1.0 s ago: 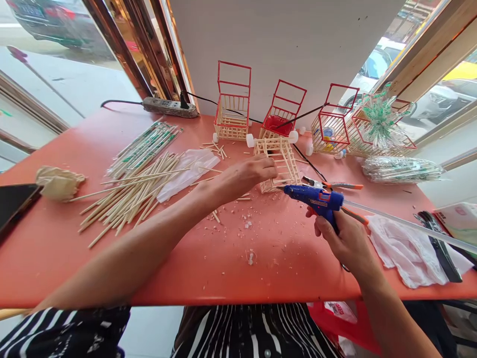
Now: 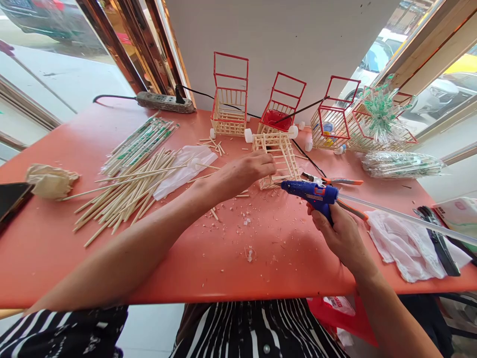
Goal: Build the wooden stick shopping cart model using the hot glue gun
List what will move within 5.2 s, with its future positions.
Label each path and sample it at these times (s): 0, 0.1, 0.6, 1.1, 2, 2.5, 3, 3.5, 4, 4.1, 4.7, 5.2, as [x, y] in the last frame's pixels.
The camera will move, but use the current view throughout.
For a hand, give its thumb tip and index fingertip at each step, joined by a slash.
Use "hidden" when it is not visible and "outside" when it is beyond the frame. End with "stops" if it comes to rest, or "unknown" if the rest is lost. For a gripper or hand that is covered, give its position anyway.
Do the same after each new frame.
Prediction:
blue hot glue gun: [315, 193] [315, 193] [318, 194] [321, 194] [328, 193] [332, 195] [333, 195] [336, 196] [337, 195] [340, 194] [369, 193] [355, 194]
left hand: [262, 170]/[275, 177] [263, 170]/[275, 177] [262, 169]/[273, 179] [264, 170]/[273, 179] [265, 169]/[271, 179] [266, 170]/[271, 178] [270, 170]/[272, 179] stops
right hand: [313, 208]/[311, 210] [313, 209]/[311, 210] [314, 208]/[312, 209] [317, 208]/[315, 210] [322, 209]/[320, 210] [325, 209]/[323, 210] [326, 209]/[326, 212] [327, 209]/[330, 217] [327, 209]/[327, 213] [329, 208]/[329, 213] [364, 204]/[364, 193] [359, 204]/[354, 195]

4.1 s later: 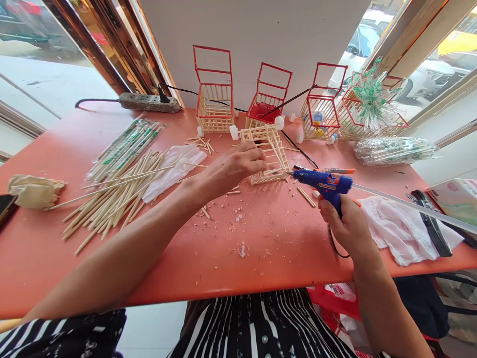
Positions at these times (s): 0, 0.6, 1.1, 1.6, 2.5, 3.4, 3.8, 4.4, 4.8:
blue hot glue gun: [327, 183] [356, 180] [346, 182] stops
right hand: [321, 198]/[321, 204] [357, 192]/[357, 181] [352, 192]/[348, 184] [311, 145]/[309, 150] [277, 149]/[280, 154] [278, 149]/[277, 152] [279, 148]/[277, 151] [277, 149]/[279, 150] [277, 150]/[280, 153]

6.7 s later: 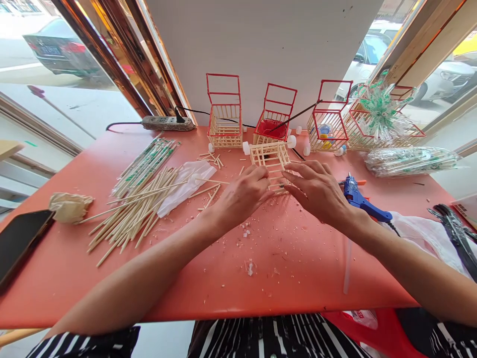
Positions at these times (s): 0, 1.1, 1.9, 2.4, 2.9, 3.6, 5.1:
unpainted wooden stick cart frame: [272, 168] [274, 168] [282, 177] [282, 177] [282, 177] [282, 177] [280, 212]
left hand: [276, 190]/[267, 192] [271, 186]/[264, 195] [249, 171]/[250, 174] [264, 187]/[271, 190] [261, 215]/[266, 204] [236, 198]/[241, 183] [255, 225]/[275, 218]
right hand: [285, 184]/[279, 176] [290, 201]/[280, 187] [306, 194]/[296, 179] [307, 212]/[296, 192] [310, 240]/[301, 211] [345, 217]/[327, 199] [300, 242]/[287, 226]

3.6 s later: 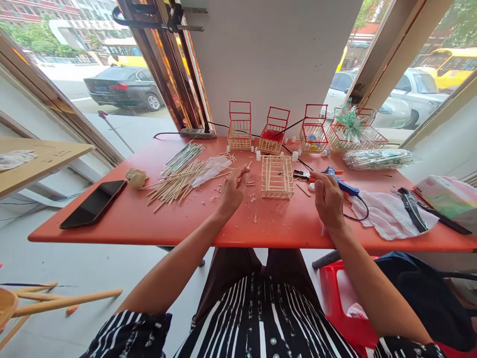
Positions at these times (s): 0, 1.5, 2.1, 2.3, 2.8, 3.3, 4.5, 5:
stick axle with two white wheels: [231, 169] [231, 169] [231, 169] [231, 169] [231, 169] [231, 169] [232, 168] [249, 149]
left hand: [246, 174]/[249, 166] [259, 190]/[272, 187] [258, 190]/[272, 187] [259, 190]/[273, 188] [260, 192]/[272, 187] [263, 176]/[270, 172] [231, 170]/[237, 170] [243, 152]/[247, 154]
right hand: [317, 180]/[308, 173] [289, 198]/[281, 192] [293, 191]/[283, 176] [290, 194]/[280, 183] [291, 194]/[281, 186] [287, 169]/[287, 172] [338, 161]/[326, 182] [332, 165]/[318, 176]

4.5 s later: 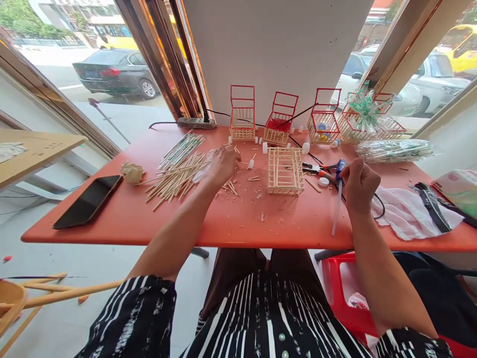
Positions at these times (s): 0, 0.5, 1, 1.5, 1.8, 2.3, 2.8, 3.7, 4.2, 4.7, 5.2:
stick axle with two white wheels: [236, 162] [258, 141] [289, 184] [289, 185] [288, 185] [287, 185] [286, 185] [287, 185] [286, 186] [289, 179] [280, 164]
left hand: [235, 164]/[241, 164] [250, 144]/[254, 147] [287, 181]/[288, 185] [270, 189]/[272, 182] [270, 190]/[271, 183] [269, 191]/[270, 182] [268, 191]/[270, 181] [268, 192]/[270, 182] [268, 192]/[271, 183] [270, 188]/[269, 178] [265, 178]/[259, 167]
right hand: [358, 155]/[341, 178] [351, 160]/[332, 171] [304, 186]/[304, 180] [302, 189]/[304, 180] [303, 188]/[303, 178] [303, 188]/[302, 175] [303, 189]/[302, 175] [304, 190]/[302, 175] [341, 179]/[336, 173] [351, 191]/[356, 182] [347, 186]/[350, 174]

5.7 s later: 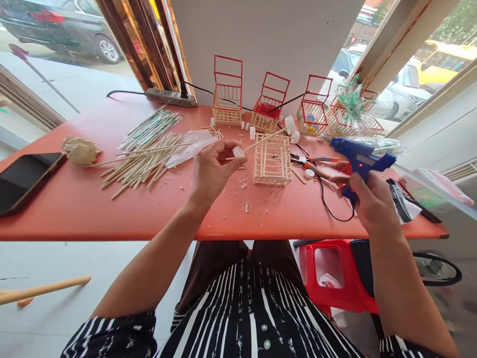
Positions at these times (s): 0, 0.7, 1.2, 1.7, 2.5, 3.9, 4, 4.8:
blue hot glue gun: [362, 159] [291, 179] [292, 178] [294, 179] [294, 180] [322, 186] [320, 185] [318, 185]
right hand: [348, 170]/[339, 171] [293, 188]/[295, 202] [293, 189]/[300, 204] [295, 189]/[301, 203] [295, 192]/[300, 202] [319, 194]/[317, 206] [316, 194]/[316, 207] [312, 193]/[317, 209]

